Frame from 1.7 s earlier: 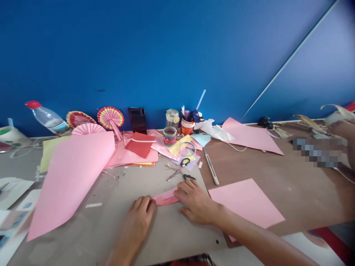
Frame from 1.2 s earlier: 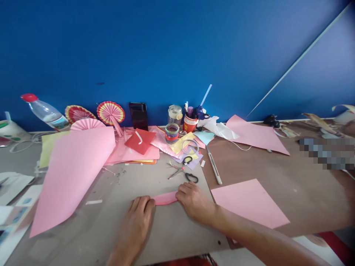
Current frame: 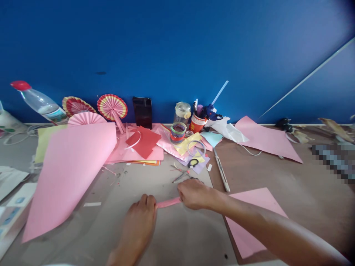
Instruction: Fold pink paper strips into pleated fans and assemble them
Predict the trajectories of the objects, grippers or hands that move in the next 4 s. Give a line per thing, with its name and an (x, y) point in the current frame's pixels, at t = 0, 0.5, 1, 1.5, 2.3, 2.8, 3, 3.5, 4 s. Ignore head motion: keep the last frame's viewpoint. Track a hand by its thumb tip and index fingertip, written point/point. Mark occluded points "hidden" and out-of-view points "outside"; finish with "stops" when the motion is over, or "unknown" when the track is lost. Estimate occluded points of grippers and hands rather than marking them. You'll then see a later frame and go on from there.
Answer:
pleated pink paper strip: (168, 202) (168, 202) (167, 203) (168, 204) (168, 191) (174, 175) (175, 174) (183, 172) (184, 175)
left hand: (153, 204)/(152, 208) (153, 203)/(152, 207) (151, 205)/(153, 203) (152, 206)/(154, 207) (154, 204)/(153, 208) (166, 192)/(166, 194) (167, 190)/(164, 185) (180, 180)/(179, 187) (180, 184)/(178, 191)
right hand: (185, 200)/(186, 200) (186, 200)/(186, 196) (185, 198)/(179, 190) (184, 199)/(182, 195) (188, 176)/(184, 177) (170, 179)/(171, 188) (174, 175)/(177, 182) (187, 161)/(184, 162) (192, 160)/(189, 160)

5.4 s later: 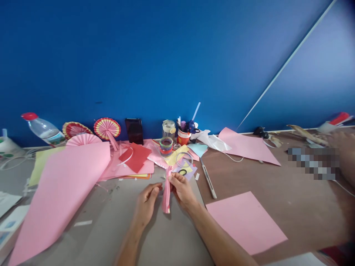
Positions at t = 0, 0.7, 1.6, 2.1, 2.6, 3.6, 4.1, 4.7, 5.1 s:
pleated pink paper strip: (167, 190) (167, 195) (169, 193) (169, 191) (171, 194) (168, 196) (170, 197) (161, 187) (164, 189)
left hand: (158, 187)/(162, 186) (163, 196)/(170, 191) (165, 198)/(175, 192) (168, 201)/(176, 196) (162, 198)/(173, 190) (166, 200)/(174, 194) (166, 198)/(173, 196) (164, 189)/(164, 191) (164, 192)/(165, 192)
right hand: (168, 176)/(170, 183) (165, 182)/(167, 186) (167, 182)/(169, 184) (168, 180)/(171, 183) (167, 183)/(170, 184) (166, 186)/(168, 187) (166, 184)/(168, 184) stops

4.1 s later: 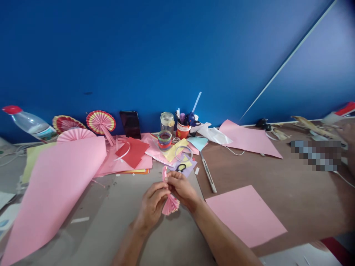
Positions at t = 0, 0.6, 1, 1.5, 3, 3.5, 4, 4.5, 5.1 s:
pleated pink paper strip: (169, 193) (159, 183) (162, 185) (162, 180) (158, 181) (158, 182) (156, 186) (160, 185) (172, 186)
left hand: (165, 194)/(171, 192) (162, 184)/(163, 187) (163, 188)/(163, 188) (164, 185)/(155, 183) (161, 184)/(160, 179) (161, 185)/(160, 185) (158, 189)/(155, 186) (158, 191)/(158, 188) (169, 200)/(178, 198)
right hand: (165, 180)/(167, 180) (164, 177)/(166, 181) (165, 177)/(167, 180) (165, 180)/(165, 182) (162, 181)/(163, 184) (166, 174)/(168, 179) (166, 175)/(168, 179) (170, 172)/(172, 176) (175, 168)/(178, 172)

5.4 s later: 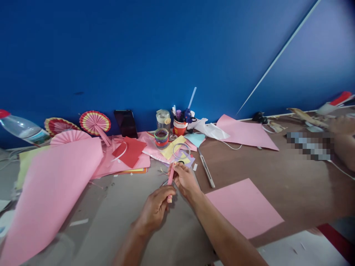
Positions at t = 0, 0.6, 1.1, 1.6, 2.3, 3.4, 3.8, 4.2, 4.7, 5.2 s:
pleated pink paper strip: (170, 183) (168, 182) (172, 183) (171, 182) (168, 183) (161, 186) (161, 186) (161, 187) (160, 188) (161, 190)
left hand: (168, 196)/(176, 196) (167, 195)/(175, 189) (171, 196)/(175, 202) (169, 196)/(175, 196) (165, 193)/(170, 192) (160, 184)/(161, 183) (159, 183)/(158, 182) (159, 182)/(158, 182) (158, 182)/(158, 183) (160, 183)/(160, 186)
right hand: (172, 165)/(173, 168) (169, 168)/(167, 169) (172, 166)/(172, 170) (172, 165)/(171, 166) (169, 171)/(163, 169) (163, 177)/(160, 183) (163, 178)/(160, 186) (162, 179)/(162, 190) (162, 185)/(161, 191) (158, 182)/(161, 189)

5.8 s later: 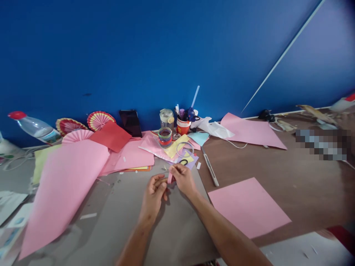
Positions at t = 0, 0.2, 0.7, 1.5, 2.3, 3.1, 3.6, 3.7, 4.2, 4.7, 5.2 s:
pleated pink paper strip: (170, 177) (173, 173) (168, 179) (166, 177) (165, 175) (163, 174) (163, 175) (164, 176) (164, 175) (167, 176) (167, 177)
left hand: (166, 181)/(164, 177) (162, 179)/(163, 176) (169, 181)/(168, 190) (166, 188)/(166, 194) (162, 186)/(163, 192) (165, 181)/(166, 183) (168, 182)/(167, 187) (169, 182)/(168, 187) (168, 181)/(167, 186) (169, 182)/(169, 187) (170, 181)/(169, 182)
right hand: (170, 167)/(171, 173) (173, 164)/(173, 170) (168, 168)/(168, 173) (171, 174)/(163, 166) (178, 169)/(165, 161) (165, 174)/(165, 174) (166, 173)/(166, 175) (166, 173)/(166, 175) (166, 177)/(165, 175) (170, 176)/(170, 176) unknown

